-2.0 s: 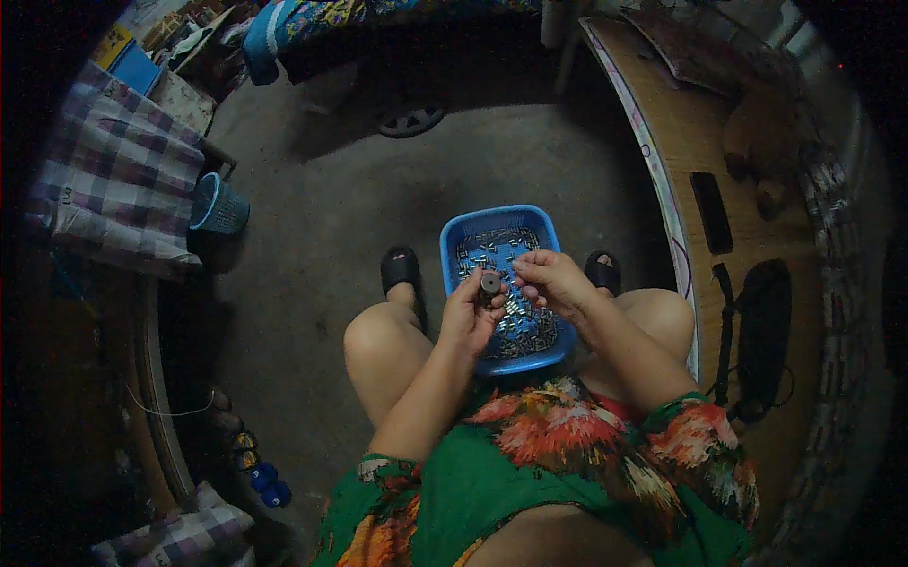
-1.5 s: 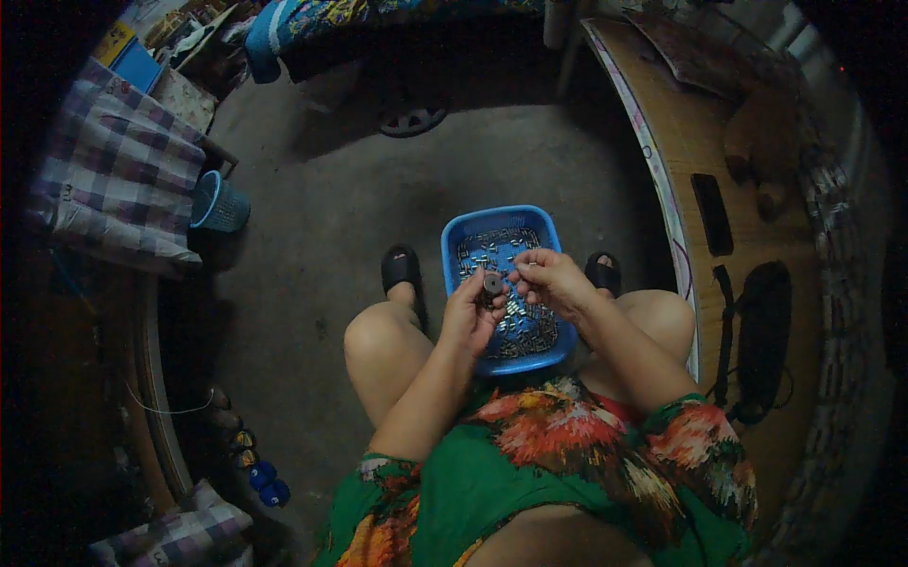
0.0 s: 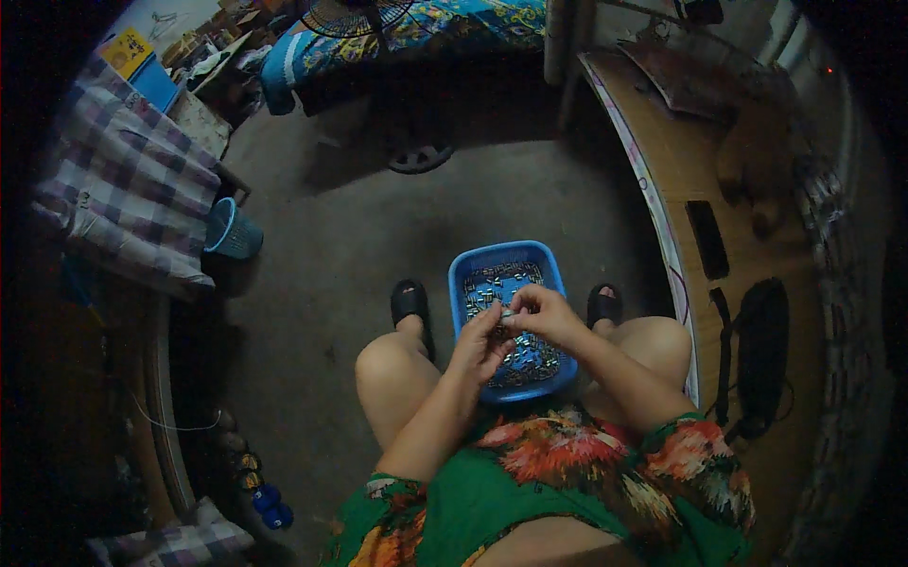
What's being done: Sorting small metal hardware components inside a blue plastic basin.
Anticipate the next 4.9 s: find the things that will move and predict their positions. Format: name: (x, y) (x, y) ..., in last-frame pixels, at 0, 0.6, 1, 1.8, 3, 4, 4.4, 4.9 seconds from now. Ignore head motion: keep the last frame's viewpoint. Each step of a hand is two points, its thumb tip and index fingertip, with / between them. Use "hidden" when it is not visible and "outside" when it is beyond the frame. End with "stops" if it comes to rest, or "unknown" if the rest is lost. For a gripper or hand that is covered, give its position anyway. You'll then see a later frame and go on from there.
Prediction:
right hand: (509, 322)/(514, 311) (519, 308)/(511, 300) (513, 313)/(510, 306) (517, 305)/(513, 303) (513, 313)/(514, 304) (522, 299)/(520, 300) stops

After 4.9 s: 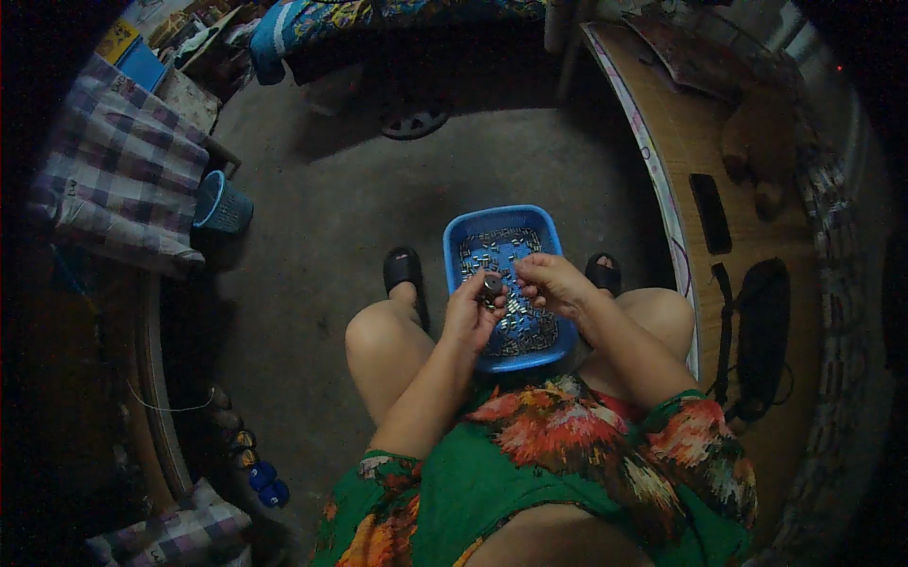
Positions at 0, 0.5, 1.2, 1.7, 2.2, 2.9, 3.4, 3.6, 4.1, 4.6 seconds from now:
small silver metal pins: (516, 266) (505, 278) (502, 281) (513, 271) (512, 268) (504, 278) (504, 280) (506, 276) stops
right hand: (518, 267)/(516, 271) (511, 281)/(507, 279) (507, 283)/(505, 276) (524, 267)/(517, 262) (521, 262)/(513, 264) (508, 281)/(507, 276) (507, 286)/(504, 276) (508, 285)/(508, 274) (524, 265)/(518, 260) (521, 268)/(514, 262)

